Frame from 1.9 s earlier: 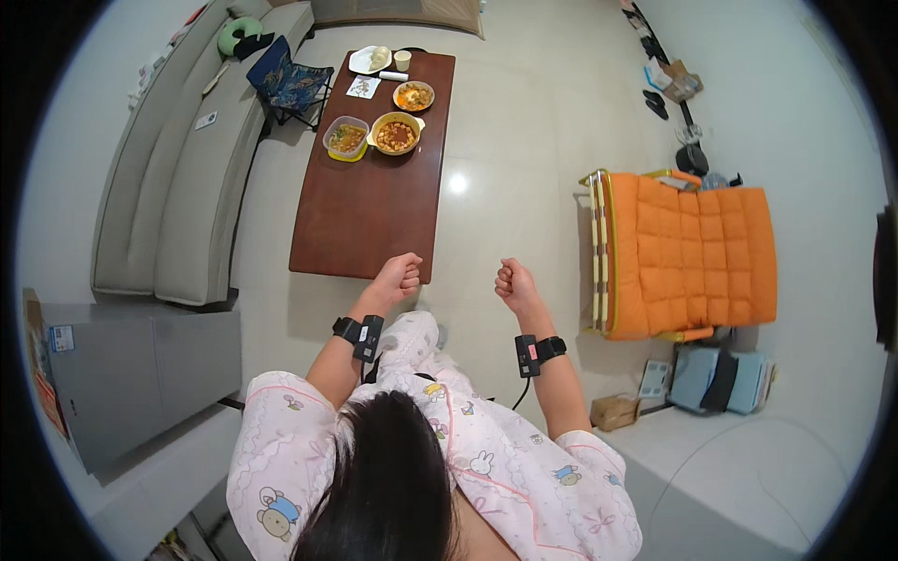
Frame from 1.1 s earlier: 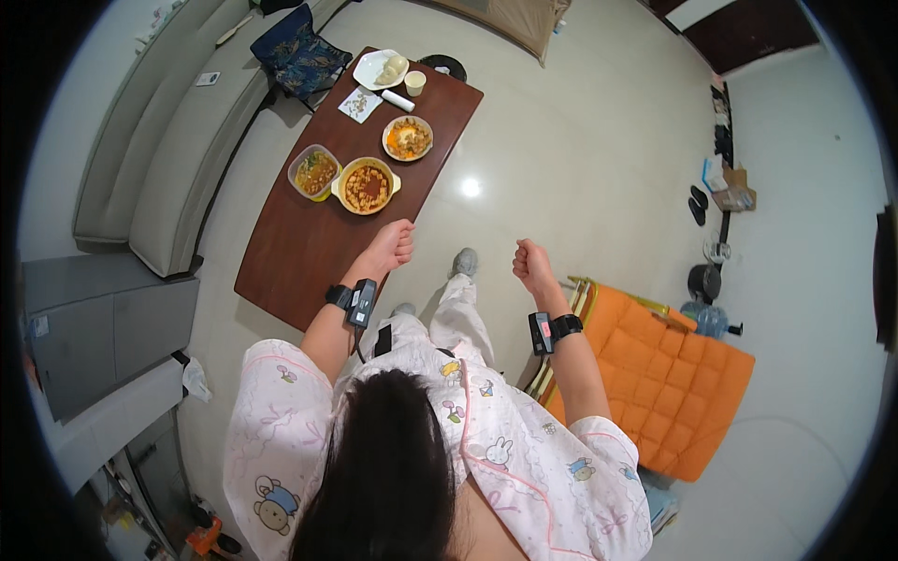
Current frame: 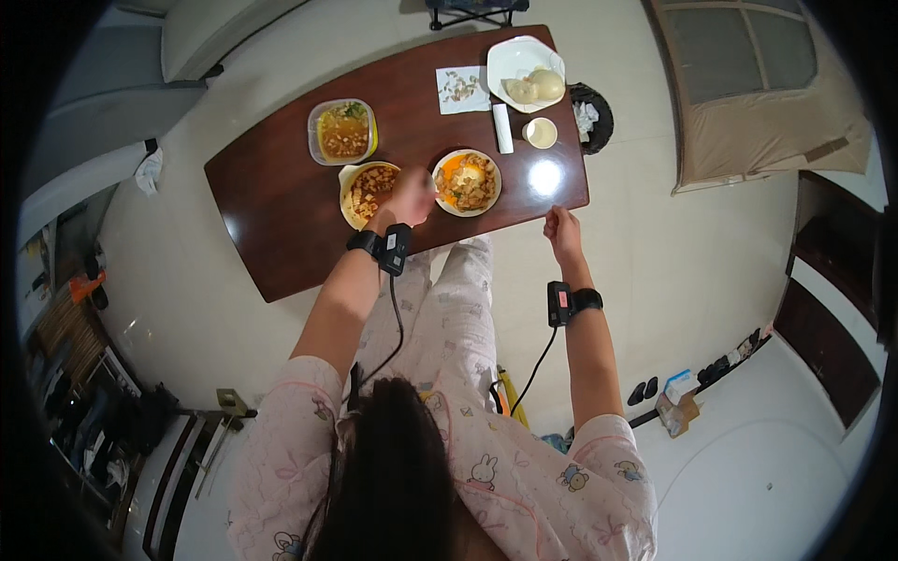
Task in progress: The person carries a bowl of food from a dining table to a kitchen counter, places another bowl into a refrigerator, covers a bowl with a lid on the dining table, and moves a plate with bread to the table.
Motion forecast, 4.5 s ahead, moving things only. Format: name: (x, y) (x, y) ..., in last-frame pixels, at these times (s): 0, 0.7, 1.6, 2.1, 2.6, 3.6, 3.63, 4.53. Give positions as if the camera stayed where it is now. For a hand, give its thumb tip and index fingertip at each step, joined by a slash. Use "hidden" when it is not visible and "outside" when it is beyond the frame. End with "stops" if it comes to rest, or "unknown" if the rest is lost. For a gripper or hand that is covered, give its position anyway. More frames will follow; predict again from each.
white bowl of meat in orange sauce: (466, 182) (474, 181) (384, 214) (202, 386) (132, 380) hidden hidden hidden
left hand: (428, 174)/(431, 188) (439, 159)/(441, 168) (311, 298)/(319, 264) (205, 458)/(192, 430) (143, 433)/(130, 412) unknown
right hand: (554, 206)/(550, 216) (510, 166)/(508, 160) (431, 208)/(402, 180) (204, 406)/(183, 385) (127, 391)/(120, 376) unknown

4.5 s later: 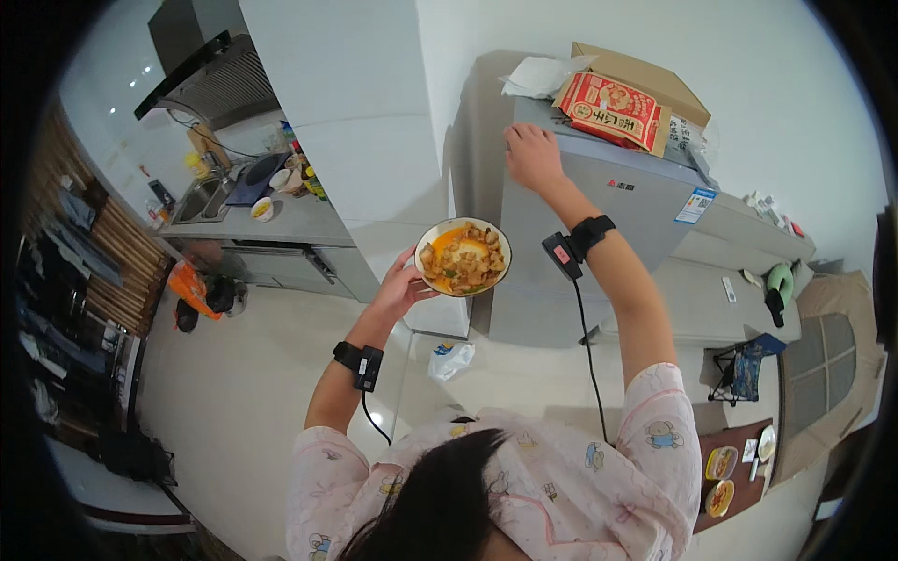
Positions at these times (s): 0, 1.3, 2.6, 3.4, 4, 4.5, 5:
white bowl of meat in orange sauce: (463, 257) (437, 232) (504, 271) (527, 276) (551, 287) (528, 311) (484, 310)
gray refrigerator door: (596, 224) (589, 228) (670, 307) (685, 323) (685, 323) (685, 323) (634, 313)
left hand: (422, 273)/(421, 249) (399, 235)/(410, 217) (466, 261)/(479, 244) (488, 268)/(501, 250) (513, 280)/(523, 261) (496, 299)/(508, 282) (449, 302)/(461, 287)
right hand: (512, 152)/(509, 136) (510, 194)/(507, 186) (694, 387)/(705, 386) (578, 320)/(574, 312) (645, 379)/(643, 376) (696, 403)/(694, 395) (595, 359)/(624, 345)

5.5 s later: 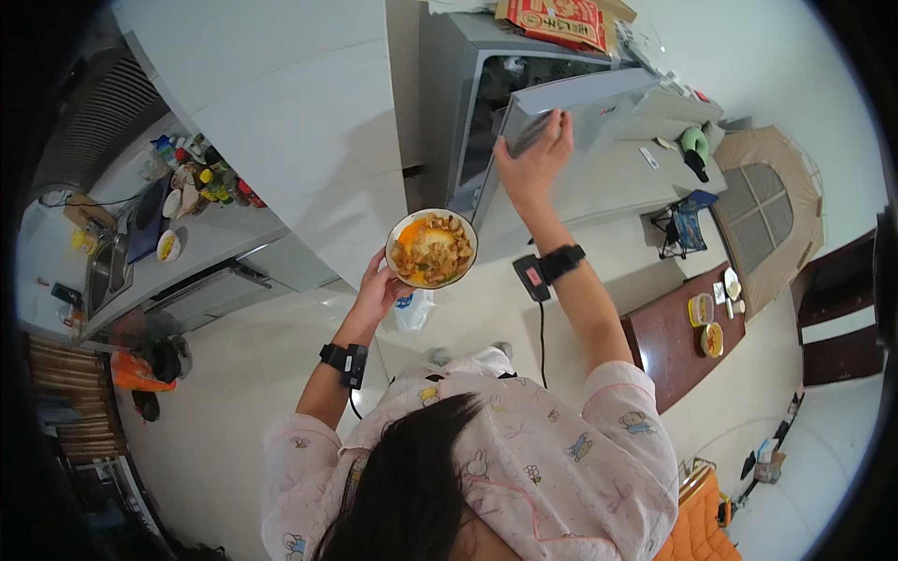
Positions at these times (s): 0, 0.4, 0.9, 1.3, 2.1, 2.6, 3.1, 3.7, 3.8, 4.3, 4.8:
white bowl of meat in orange sauce: (431, 248) (416, 239) (456, 233) (568, 247) (690, 336) (701, 329) (700, 322) (677, 329) stops
gray refrigerator door: (550, 140) (551, 134) (540, 104) stops
left hand: (397, 270)/(392, 247) (383, 269)/(376, 242) (420, 251)/(418, 224) (539, 244)/(540, 223) (692, 317)/(694, 307) (708, 307)/(708, 303) (712, 305)/(707, 304) (687, 314)/(683, 311) (686, 315)/(682, 312) (712, 297)/(710, 299) (728, 307)/(723, 309)
right hand: (508, 141)/(559, 112) (469, 92)/(513, 62) (499, 154)/(502, 141) (611, 254)/(601, 249) (708, 355)/(706, 348) (717, 343)/(714, 339) (715, 335)/(710, 332) (690, 339)/(686, 337) (690, 339)/(686, 339) (730, 345)/(727, 345) (752, 337)/(747, 336)

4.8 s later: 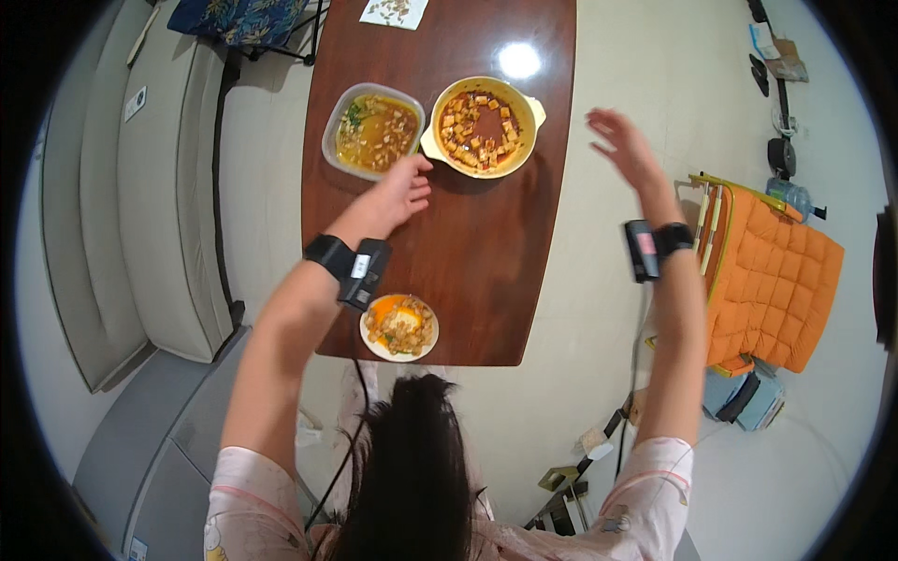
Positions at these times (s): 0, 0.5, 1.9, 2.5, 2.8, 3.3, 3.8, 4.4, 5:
yellow two-handled bowl of tofu: (483, 128) (485, 127) (418, 258) (419, 265) stops
clear plastic container of soup: (373, 132) (373, 132) (373, 132) (373, 132) (373, 132) (386, 139) (348, 197) (324, 258) (327, 310)
yellow plastic lid: (373, 137) (373, 137) (373, 137) (373, 137) (373, 137) (396, 145) (361, 196) (342, 249) (350, 296)
left hand: (428, 161)/(428, 167) (433, 149)/(440, 144) (351, 278)/(364, 264) (322, 235)/(330, 221) (330, 185)/(328, 173) (324, 181)/(317, 164) (289, 230)/(293, 219) (275, 268)/(289, 261) (289, 323)/(295, 304)
right hand: (613, 114)/(592, 112) (559, 107)/(535, 109) (478, 274)/(467, 268) (475, 195)/(471, 206) (427, 137)/(431, 147) (416, 148)/(415, 143) (372, 198)/(376, 189) (335, 258)/(348, 248) (341, 307)/(347, 292)

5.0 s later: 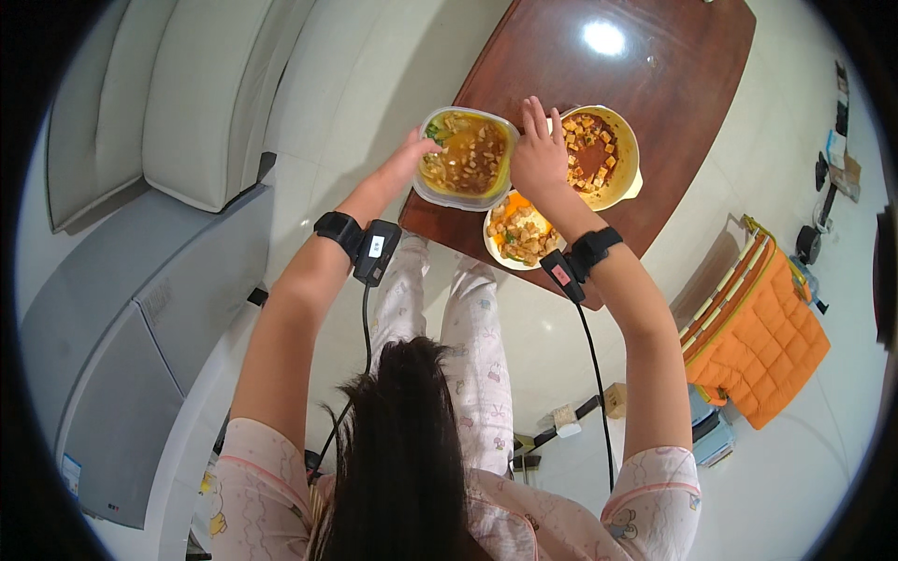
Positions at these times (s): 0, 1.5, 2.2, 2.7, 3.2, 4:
clear plastic container of soup: (466, 157) (486, 163) (473, 159) stops
yellow plastic lid: (466, 161) (431, 157) (402, 137) (467, 172) (437, 152) (476, 158)
left hand: (439, 145)/(442, 128) (415, 162)/(411, 159) (393, 177)/(383, 168) (433, 198)/(431, 195) (406, 192)/(401, 193) (441, 194)/(441, 185)
right hand: (523, 153)/(532, 142) (530, 188)/(531, 188) (517, 182)/(522, 186) (525, 173)/(518, 180) (498, 150)/(493, 148) (530, 167)/(532, 176)

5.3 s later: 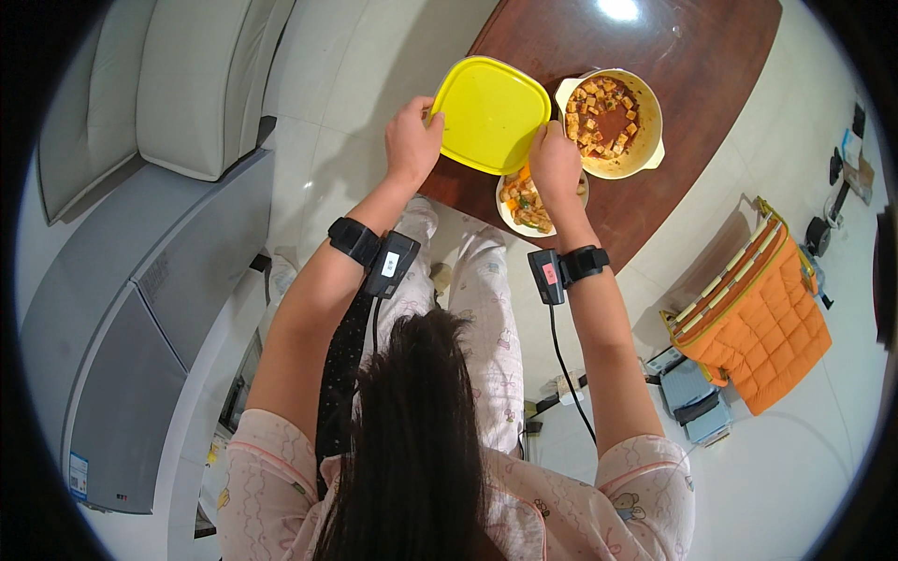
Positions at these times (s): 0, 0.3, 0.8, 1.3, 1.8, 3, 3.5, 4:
left hand: (440, 112)/(432, 103) (436, 106)/(425, 100) (439, 111)/(429, 111) (465, 115)/(440, 95) (460, 118)/(434, 98) (470, 140)/(437, 109) (461, 145)/(433, 119) (460, 141)/(435, 117)
right hand: (541, 128)/(547, 138) (540, 126)/(546, 133) (543, 122)/(541, 129) (520, 145)/(537, 148) (520, 146)/(536, 150) (531, 156)/(553, 142) (517, 78)/(524, 72) (532, 83)/(535, 80)

